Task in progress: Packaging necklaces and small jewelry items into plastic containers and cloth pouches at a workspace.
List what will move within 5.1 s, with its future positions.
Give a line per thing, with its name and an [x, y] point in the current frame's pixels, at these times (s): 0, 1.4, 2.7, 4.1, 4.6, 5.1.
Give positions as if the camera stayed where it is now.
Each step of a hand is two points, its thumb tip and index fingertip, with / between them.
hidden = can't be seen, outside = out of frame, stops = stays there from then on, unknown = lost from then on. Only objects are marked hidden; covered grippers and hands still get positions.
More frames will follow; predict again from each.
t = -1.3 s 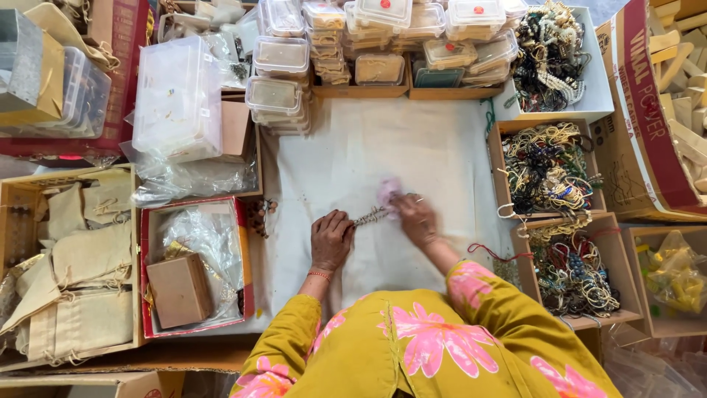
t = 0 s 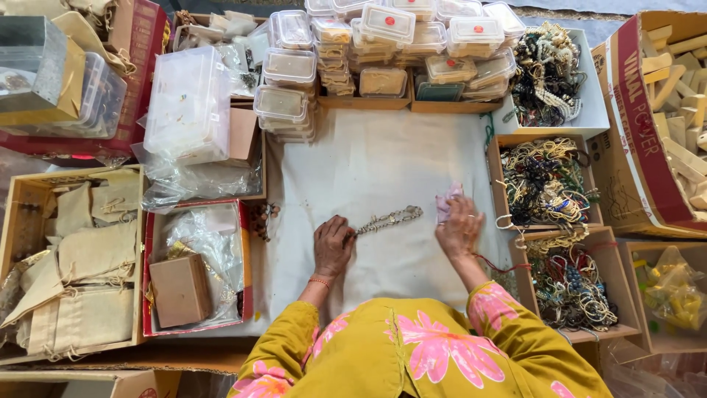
pink polishing cloth: [447, 203] [388, 202] [418, 203] [402, 210] [432, 219] [350, 232]
right hand: [449, 220]/[452, 204] [384, 210]/[380, 200] [427, 204]/[418, 191] [408, 210]/[405, 204] [436, 237]/[429, 214] [362, 240]/[351, 226]

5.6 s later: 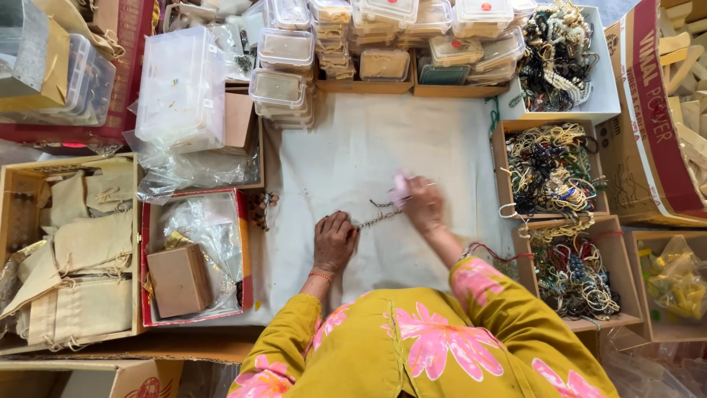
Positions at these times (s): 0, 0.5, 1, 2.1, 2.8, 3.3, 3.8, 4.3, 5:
beaded necklace: [379, 216] [398, 208] [390, 210] [381, 224] [382, 230] [380, 229] [385, 227] [393, 224] [392, 227]
pink polishing cloth: [400, 190] [452, 187] [463, 182] stops
left hand: [356, 230]/[350, 227] [356, 230]/[350, 227] [352, 220]/[354, 217] [371, 229]/[379, 209] [370, 221]/[378, 210] [357, 233]/[365, 223] [380, 240]/[366, 223] [371, 226]/[369, 225] [380, 226]/[391, 229]
right hand: [398, 191]/[406, 175] [454, 187]/[460, 179] [379, 211]/[375, 198] [398, 208]/[394, 211] [388, 213]/[385, 215] [417, 204]/[414, 205] [422, 203]/[418, 204] [422, 204]/[419, 205] [404, 210]/[399, 211]

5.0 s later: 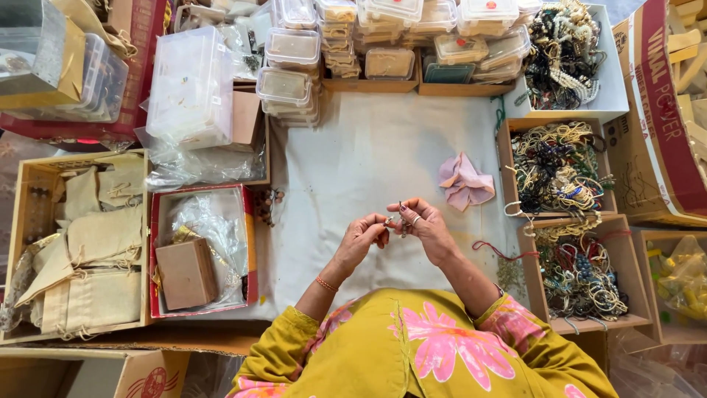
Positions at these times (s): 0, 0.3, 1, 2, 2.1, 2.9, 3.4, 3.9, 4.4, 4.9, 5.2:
beaded necklace: [394, 226] [392, 230] [392, 229] [387, 229] [387, 230] [391, 231] [390, 234] [383, 195] [381, 204] [386, 198] [384, 208]
pink polishing cloth: [465, 181] [465, 181] [465, 181] [465, 181] [465, 181] [465, 181] [465, 181] [454, 173] [451, 190] [361, 214] [419, 193]
left hand: [382, 224]/[393, 227] [386, 222]/[393, 224] [386, 224]/[392, 226] [380, 220]/[390, 227] [377, 218]/[389, 226] [384, 233]/[388, 230] [360, 238]/[363, 231] [367, 238]/[369, 220] [361, 242]/[362, 236] [358, 235]/[354, 227] [360, 235]/[355, 230]
right hand: [406, 209]/[401, 210] [401, 213]/[397, 216] [399, 218]/[396, 218] [397, 225]/[397, 219] [396, 225]/[397, 219] [407, 220]/[405, 214] [428, 206]/[424, 203] [442, 180]/[446, 170] [452, 193]/[451, 182] [372, 231]/[358, 214] [428, 201]/[421, 188]

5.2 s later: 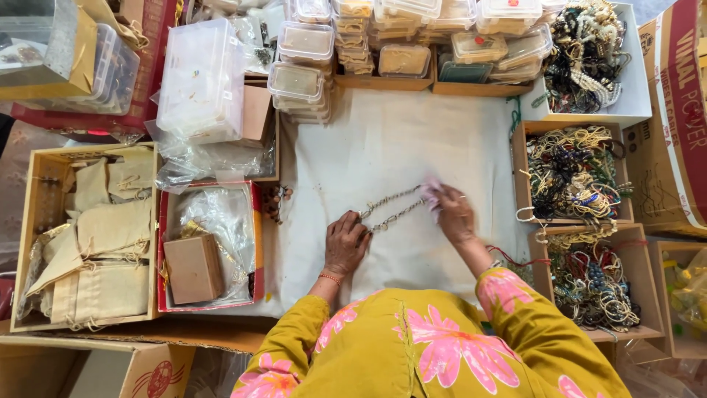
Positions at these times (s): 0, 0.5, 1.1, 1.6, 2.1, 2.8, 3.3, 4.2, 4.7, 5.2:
beaded necklace: [394, 208] [398, 200] [377, 215] [379, 219] [379, 221] [406, 226] [378, 229] [388, 237] [405, 242] [405, 240]
pink polishing cloth: [431, 195] [473, 197] stops
left hand: [369, 235]/[364, 229] [386, 217]/[386, 215] [331, 191]/[350, 192] [342, 199]/[350, 199] [364, 204]/[386, 203] [372, 208]/[382, 203] [375, 213]/[390, 211] [383, 215]/[394, 218] [190, 171]/[194, 165] [145, 211]/[134, 216]
right hand: [439, 202]/[432, 189] [394, 233]/[403, 199] [411, 232]/[403, 234] [413, 233]/[405, 228] [402, 221]/[395, 211] [422, 204]/[400, 210] [414, 208]/[391, 214] [403, 212]/[378, 219] [408, 219]/[397, 229] [407, 219]/[397, 229]

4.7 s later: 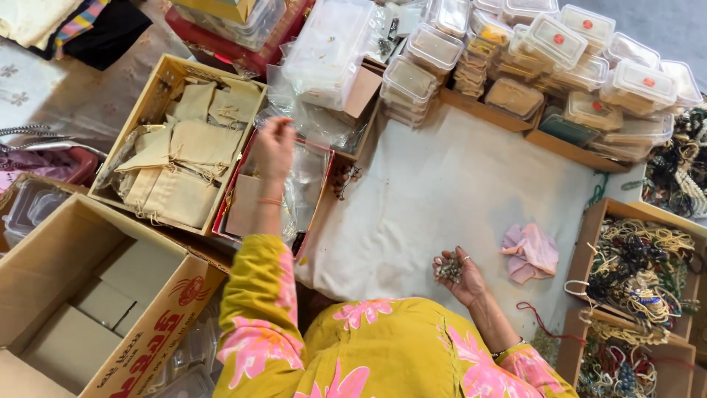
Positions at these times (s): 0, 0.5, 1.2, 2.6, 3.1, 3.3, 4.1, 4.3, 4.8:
beaded necklace: [447, 269] [447, 267] [447, 268] [441, 269] [443, 272] [442, 273] [447, 243] [439, 236] hidden
beige drawstring pouch: [204, 147] [203, 143] [205, 144] [239, 116] [420, 217] [420, 219] [424, 218] [427, 216] [442, 232]
left hand: [289, 127]/[293, 123] [232, 147]/[220, 148] [226, 154]/[223, 150] [267, 131]/[261, 131] [423, 246]/[417, 237] [418, 247]/[414, 239] [433, 246]/[436, 238] [433, 248]/[438, 231] [430, 239]/[446, 230]
right hand: [459, 248]/[444, 253] [456, 248]/[442, 254] [456, 249]/[442, 255] [453, 252]/[438, 256] [455, 253]/[438, 257] [455, 254]/[438, 257] [462, 236]/[451, 225] [463, 239]/[453, 225] [459, 250]/[459, 230]

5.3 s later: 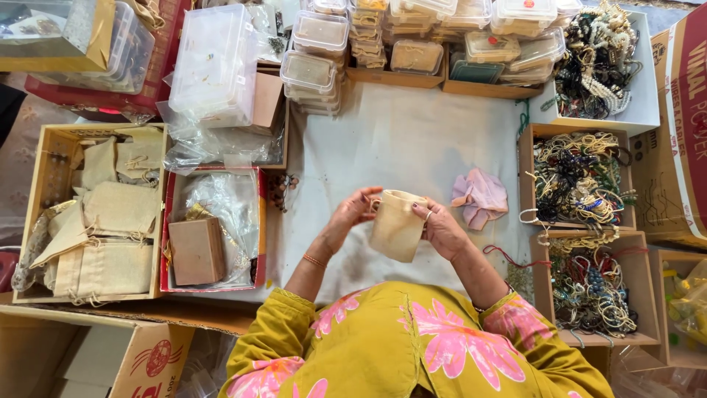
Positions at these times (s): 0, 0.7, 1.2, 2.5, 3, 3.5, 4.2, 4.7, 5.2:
beige drawstring pouch: [398, 226] [402, 236] [372, 232] [388, 234] [387, 233] [387, 217] [392, 218] [395, 215] [432, 247]
left hand: [369, 202]/[379, 191] [395, 242]/[399, 243] [368, 222]/[383, 223] [378, 220]/[388, 223] [379, 221]/[380, 220] [380, 229]/[384, 210] [380, 234]/[384, 210] [383, 229]/[386, 208] [417, 241]/[418, 244]
right hand: [416, 206]/[408, 205] [418, 207]/[412, 205] [384, 245]/[381, 232] [392, 241]/[394, 230] [396, 230]/[393, 222] [398, 233]/[391, 216] [418, 234]/[422, 209] [419, 234]/[424, 208] [435, 240]/[423, 226]

